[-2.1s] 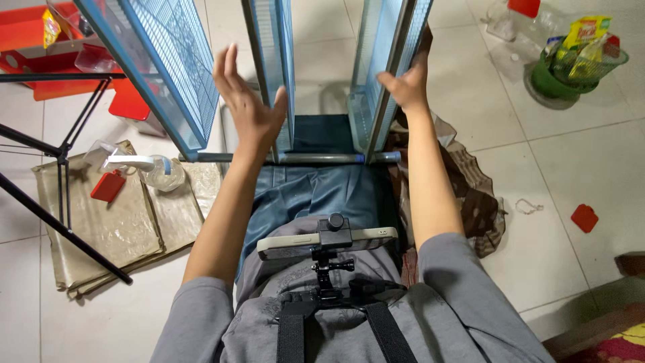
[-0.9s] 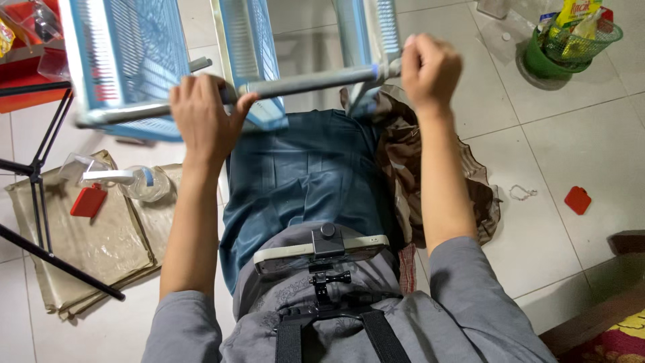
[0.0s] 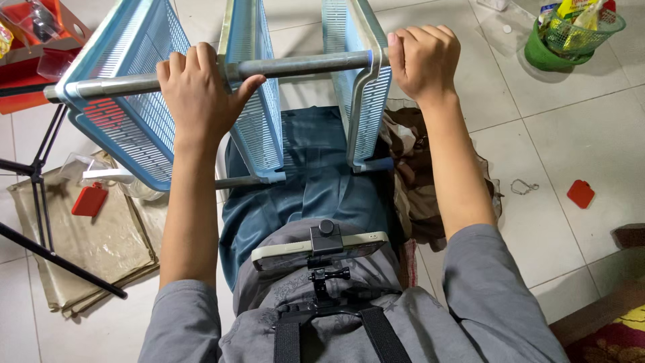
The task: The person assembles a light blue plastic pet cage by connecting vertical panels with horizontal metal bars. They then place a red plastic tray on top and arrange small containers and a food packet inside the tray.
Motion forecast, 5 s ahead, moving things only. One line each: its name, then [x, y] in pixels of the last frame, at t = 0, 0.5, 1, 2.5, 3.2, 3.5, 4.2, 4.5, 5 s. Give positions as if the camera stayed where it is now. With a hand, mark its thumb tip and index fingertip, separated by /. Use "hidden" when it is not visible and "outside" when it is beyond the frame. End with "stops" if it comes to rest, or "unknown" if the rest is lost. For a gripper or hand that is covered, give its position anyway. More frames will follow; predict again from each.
light blue three-tier plastic rack: [247, 91] [241, 89] [247, 88] [244, 99] [246, 89] [245, 90] [251, 89] [250, 76] [256, 84]
left hand: [260, 83]/[209, 67] [256, 80]/[206, 61] [260, 80]/[210, 56] [328, 93]/[318, 90] [337, 70]/[331, 63] [335, 73]/[330, 67] [304, 80]/[308, 44] [272, 129]/[253, 94] [258, 172]/[247, 145]
right hand: [397, 35]/[400, 47] [390, 24]/[405, 50] [435, 1]/[420, 31] [409, 31]/[405, 55] [422, 29]/[411, 57] [420, 29]/[410, 57] [419, 39]/[411, 47] [378, 97]/[380, 78] [387, 135]/[392, 114]

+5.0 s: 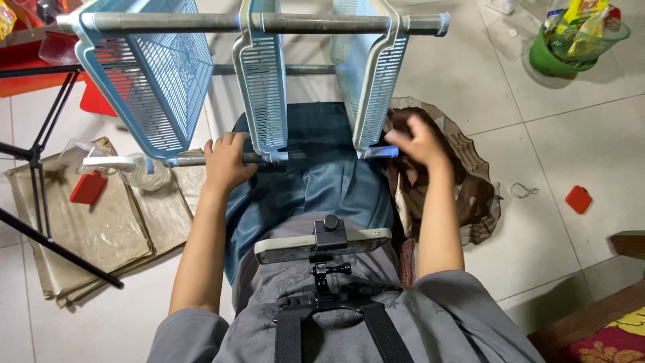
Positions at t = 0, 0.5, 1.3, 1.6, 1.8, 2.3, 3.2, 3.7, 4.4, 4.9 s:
light blue three-tier plastic rack: [260, 76] [254, 68] [249, 60] [249, 62] [249, 59] [256, 62] [251, 58] [253, 61] [254, 58] [319, 20]
left hand: [257, 165]/[246, 137] [311, 60]/[299, 16] [312, 65]/[310, 58] [314, 68]/[312, 59] [316, 71]/[311, 44] [270, 76]/[225, 61] [266, 78]/[217, 65] [269, 78]/[220, 63] [260, 147]/[210, 130] [287, 97]/[249, 66]
right hand: [389, 135]/[395, 115] [450, 0]/outside outside [432, 9]/outside [408, 16]/outside outside [450, 3]/outside [441, 1]/outside [346, 139]/[365, 110] [385, 121]/[397, 114]

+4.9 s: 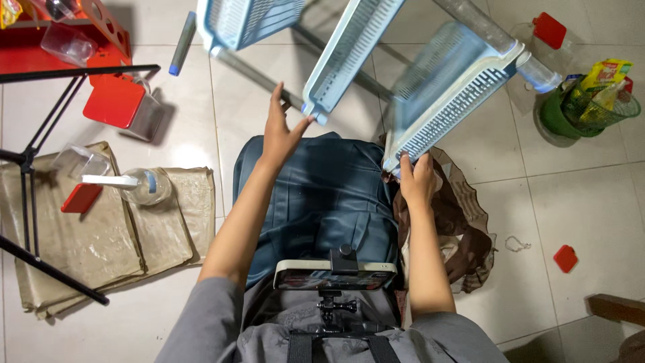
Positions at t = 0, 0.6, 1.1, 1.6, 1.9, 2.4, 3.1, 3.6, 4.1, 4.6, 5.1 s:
light blue three-tier plastic rack: [358, 50] [378, 73] [359, 90] [359, 90] [359, 90] [359, 90] [359, 90] [320, 28] [315, 46] [293, 87] [291, 110]
short metal tube with blue tip: [182, 43] [182, 43] [182, 43] [212, 73] [220, 111] [240, 158] [315, 136] [313, 133] [332, 155] [344, 179] [331, 197]
left hand: [312, 117]/[280, 82] [209, 178]/[182, 163] [212, 193]/[163, 163] [211, 198]/[173, 163] [212, 196]/[168, 162] [213, 187]/[176, 158] [280, 88]/[255, 61] [272, 69]/[259, 50] [285, 97]/[277, 97] [284, 142]/[275, 141] [278, 169]/[273, 158]
right hand: [403, 153]/[414, 148] [365, 168]/[388, 164] [223, 139]/[229, 119] [201, 103]/[206, 92] [217, 144]/[215, 131] [258, 170]/[255, 159] [325, 154]/[320, 150] [327, 153]/[323, 147] [363, 156]/[347, 151] [368, 181]/[363, 175] [342, 200]/[345, 192]

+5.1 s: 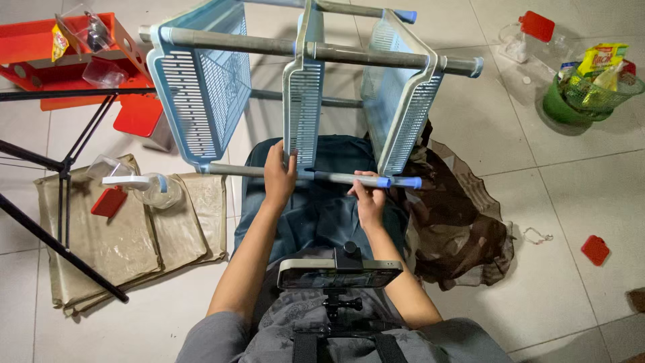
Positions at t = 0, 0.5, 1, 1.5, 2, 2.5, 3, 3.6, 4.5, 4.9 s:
light blue three-tier plastic rack: [302, 91] [301, 78] [303, 82] [296, 81] [282, 77] [281, 77] [283, 78] [283, 79] [284, 81] [290, 86]
short metal tube with blue tip: [348, 179] [358, 159] [348, 155] [346, 153] [340, 156] [339, 151] [340, 152] [361, 151] [342, 160] [349, 151]
left hand: [294, 151]/[289, 142] [286, 156]/[276, 147] [288, 155]/[273, 151] [280, 151]/[279, 148] [276, 160]/[274, 156] [276, 154]/[278, 148] [279, 155]/[284, 150] [278, 156]/[281, 148] [278, 155]/[281, 150] [282, 156]/[286, 152]
right hand: [359, 181]/[361, 174] [381, 161]/[372, 160] [371, 156]/[365, 155] [370, 152]/[359, 151] [360, 150]/[352, 160] [355, 148]/[349, 158] [350, 150]/[347, 155] [372, 150]/[367, 151] [354, 154]/[347, 158] [361, 143]/[358, 152]

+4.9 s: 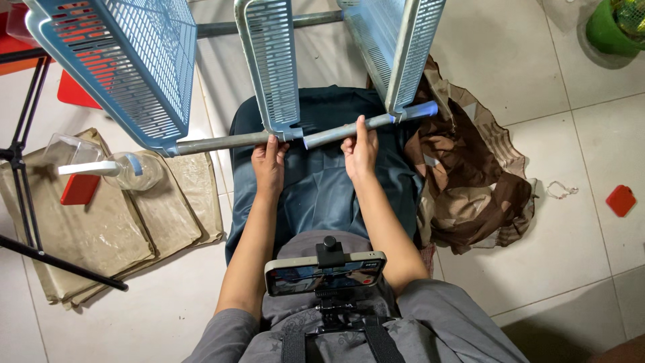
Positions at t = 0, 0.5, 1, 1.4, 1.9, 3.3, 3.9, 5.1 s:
light blue three-tier plastic rack: [270, 52] [275, 56] [275, 63] [274, 74] [276, 63] [280, 47] stops
left hand: [270, 137]/[275, 131] [274, 138]/[277, 128] [273, 139]/[275, 129] [274, 141]/[275, 131] [276, 141]/[278, 130] [279, 143]/[281, 133] stops
right hand: [363, 117]/[359, 126] [365, 115]/[360, 128] [360, 121]/[356, 127] [346, 119]/[343, 133] [343, 124]/[344, 130] [345, 129]/[345, 130] [343, 132]/[344, 129] [340, 125]/[340, 133]

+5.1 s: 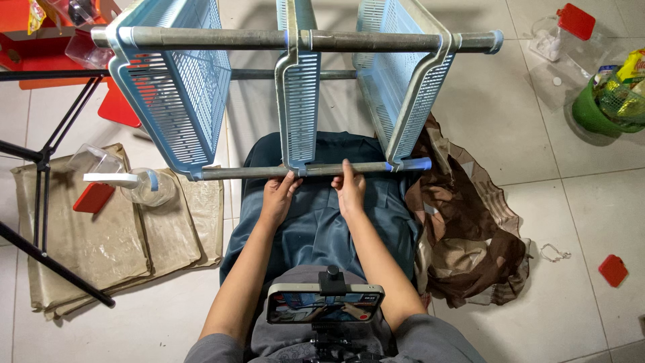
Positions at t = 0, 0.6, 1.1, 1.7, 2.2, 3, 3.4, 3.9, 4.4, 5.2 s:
light blue three-tier plastic rack: [299, 89] [297, 86] [288, 83] [293, 83] [291, 81] [279, 119] [259, 126] [240, 111] [239, 101] [253, 93]
short metal tube with blue tip: [348, 168] [347, 166] [340, 166] [343, 166] [342, 163] [329, 156] [314, 163] [286, 163] [285, 168] [295, 168]
left hand: [290, 173]/[292, 163] [291, 172]/[293, 162] [279, 168]/[282, 161] [284, 168]/[286, 160] [283, 165]/[286, 156] [279, 156]/[266, 148] [273, 153]/[255, 148] [323, 178]/[330, 175] [326, 183]/[331, 180] [222, 168]/[230, 163]
right hand: [345, 161]/[344, 168] [338, 164]/[340, 166] [358, 164]/[362, 155] [360, 159]/[365, 160] [353, 158]/[357, 158] [390, 164]/[381, 157] [382, 167]/[396, 161] [387, 172]/[377, 171] [408, 160]/[394, 141] [373, 175]/[402, 142]

